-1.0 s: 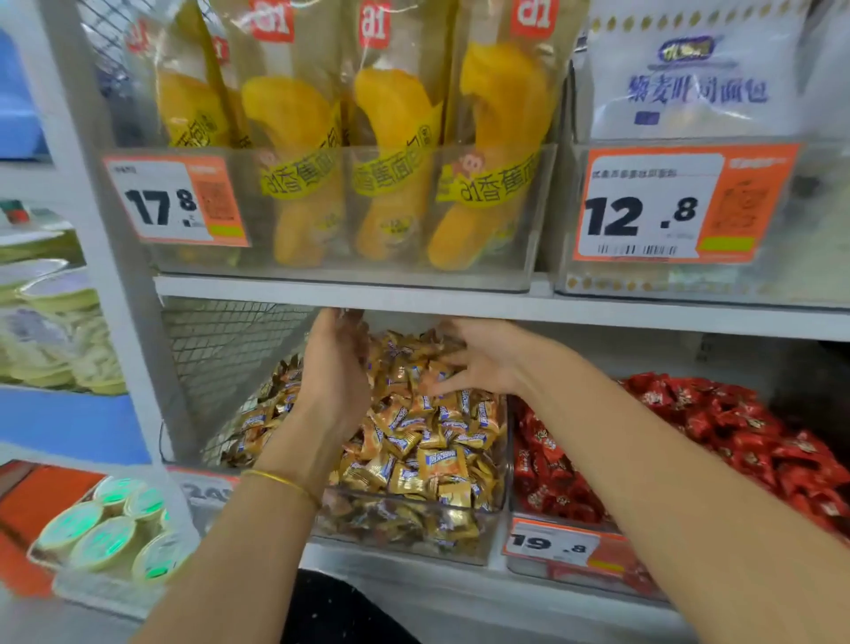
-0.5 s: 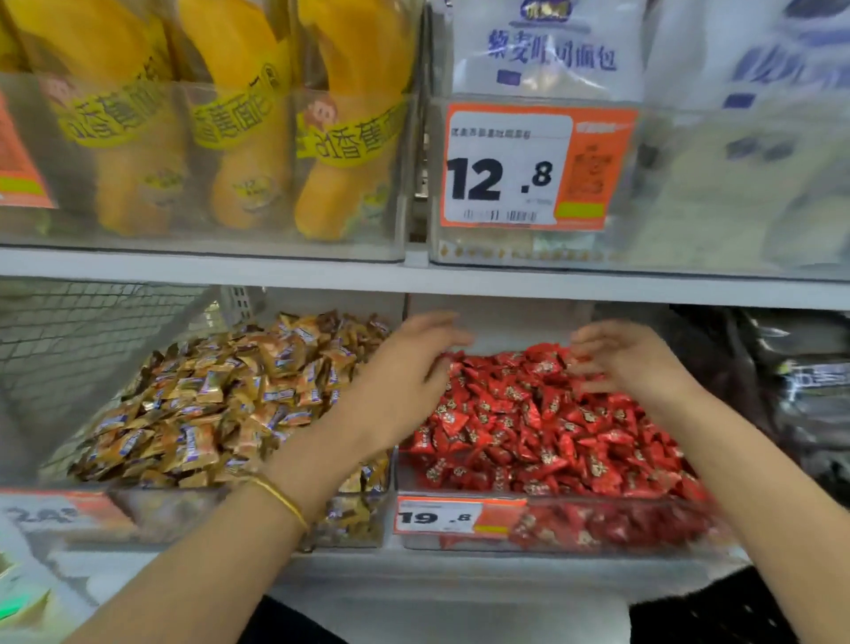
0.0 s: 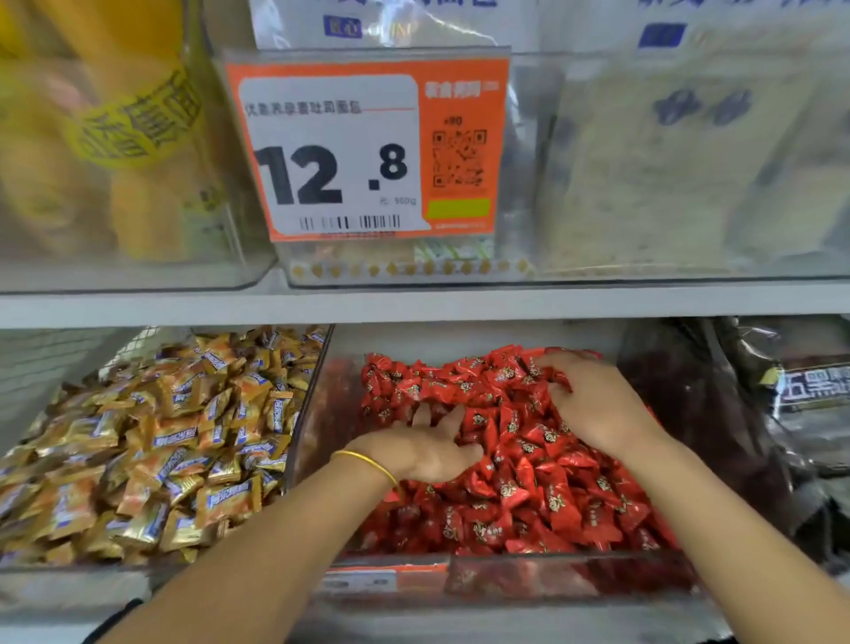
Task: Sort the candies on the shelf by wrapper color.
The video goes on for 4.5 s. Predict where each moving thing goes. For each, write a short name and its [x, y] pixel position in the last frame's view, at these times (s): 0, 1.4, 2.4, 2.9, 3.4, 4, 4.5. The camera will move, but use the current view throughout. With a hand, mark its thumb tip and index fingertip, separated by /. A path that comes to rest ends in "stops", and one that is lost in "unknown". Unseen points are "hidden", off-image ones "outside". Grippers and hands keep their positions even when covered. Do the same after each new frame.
pile of red-wrapped candies: [498, 458] [501, 452] [523, 455] [505, 456] [507, 456] [517, 466] [540, 501]
left hand: [477, 443]/[461, 403] [456, 409]/[438, 384] [511, 436]/[523, 396] [477, 473]/[502, 412] [494, 476]/[531, 421] [462, 508]/[520, 430] [472, 454]/[492, 395]
right hand: [551, 381]/[530, 355] [599, 383]/[569, 356] [640, 403]/[597, 404] [559, 522]/[509, 462] [570, 516]/[527, 467] [586, 462]/[553, 445] [610, 406]/[568, 388]

